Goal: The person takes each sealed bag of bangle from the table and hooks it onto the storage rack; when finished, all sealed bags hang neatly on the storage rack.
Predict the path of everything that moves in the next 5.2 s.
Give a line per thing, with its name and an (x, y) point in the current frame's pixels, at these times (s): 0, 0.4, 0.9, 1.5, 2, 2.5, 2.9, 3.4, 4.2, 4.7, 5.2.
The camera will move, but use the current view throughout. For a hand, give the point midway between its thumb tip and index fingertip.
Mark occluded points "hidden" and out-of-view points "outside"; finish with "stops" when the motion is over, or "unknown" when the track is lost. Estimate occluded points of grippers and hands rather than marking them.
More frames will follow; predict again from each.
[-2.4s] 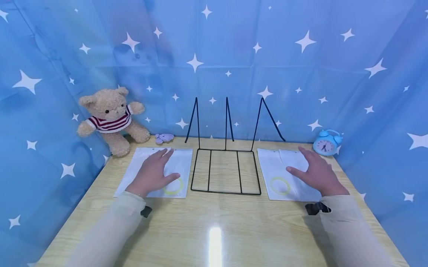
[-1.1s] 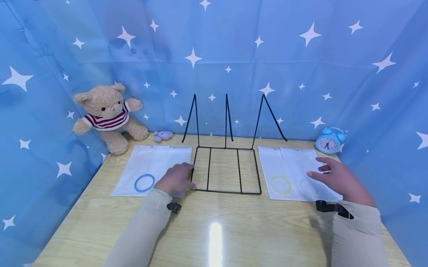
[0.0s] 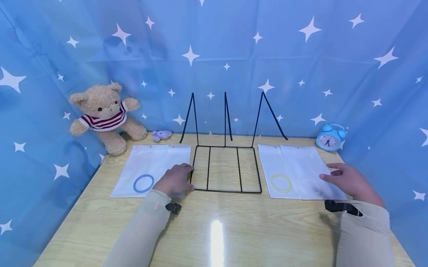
sealed bag with white bangle: (308, 172) (308, 172) (308, 172) (308, 172) (310, 172) (309, 173) (305, 171) (307, 163) (316, 159) (308, 160) (301, 162)
right hand: (331, 171) (334, 173) (337, 178) (336, 184) (336, 183) (334, 181) (337, 179) (333, 170) (331, 168) (321, 166) (313, 166)

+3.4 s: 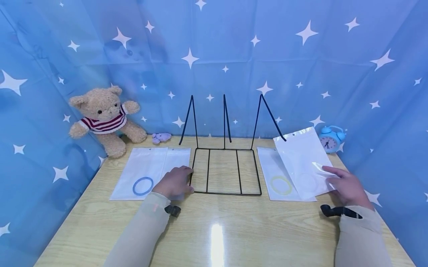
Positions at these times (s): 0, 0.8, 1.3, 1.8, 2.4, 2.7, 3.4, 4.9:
sealed bag with white bangle: (306, 163) (311, 158) (302, 158) (294, 160) (286, 163) (283, 164) (280, 164) (276, 163)
right hand: (333, 172) (330, 169) (320, 168) (312, 167) (306, 168) (305, 168) (304, 167) (296, 170)

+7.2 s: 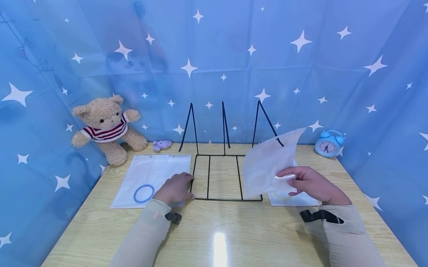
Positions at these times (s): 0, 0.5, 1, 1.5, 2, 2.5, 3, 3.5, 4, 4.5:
sealed bag with white bangle: (269, 165) (269, 164) (269, 162) (270, 159) (270, 158) (270, 157) (270, 154) (270, 151) (270, 149) (270, 148)
right hand: (288, 179) (288, 178) (288, 177) (289, 177) (288, 176) (288, 175) (289, 173) stops

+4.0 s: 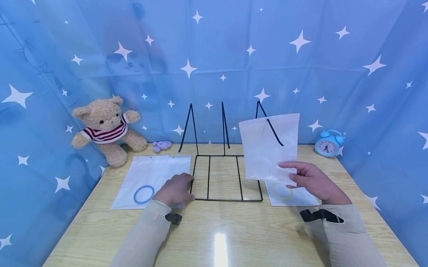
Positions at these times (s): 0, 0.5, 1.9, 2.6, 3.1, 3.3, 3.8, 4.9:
sealed bag with white bangle: (270, 149) (270, 148) (270, 142) (269, 139) (269, 136) (268, 134) (266, 132) (259, 126)
right hand: (289, 171) (289, 170) (292, 166) (294, 163) (294, 162) (295, 162) (296, 159) (290, 174)

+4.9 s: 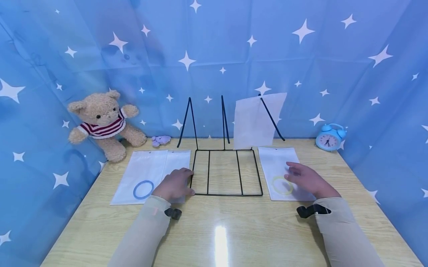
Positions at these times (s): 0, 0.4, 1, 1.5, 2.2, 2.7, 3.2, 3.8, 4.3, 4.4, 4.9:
sealed bag with yellow bangle: (284, 174) (286, 176) (288, 190) (289, 190) (287, 189) (291, 188) (297, 186) (297, 184) (288, 174) (285, 172) (279, 172)
right hand: (291, 170) (291, 174) (297, 178) (303, 170) (306, 174) (309, 166) (307, 162) (310, 152) (308, 149) (307, 149) (309, 155)

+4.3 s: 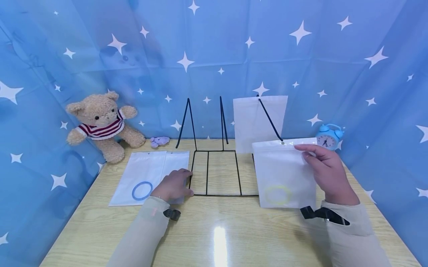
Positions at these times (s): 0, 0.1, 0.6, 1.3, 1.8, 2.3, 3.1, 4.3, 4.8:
sealed bag with yellow bangle: (286, 174) (283, 172) (277, 172) (276, 164) (273, 163) (270, 165) (270, 160) (267, 156) (267, 156)
right hand: (306, 149) (305, 149) (306, 155) (306, 148) (294, 160) (288, 168) (285, 164) (280, 169) (279, 174)

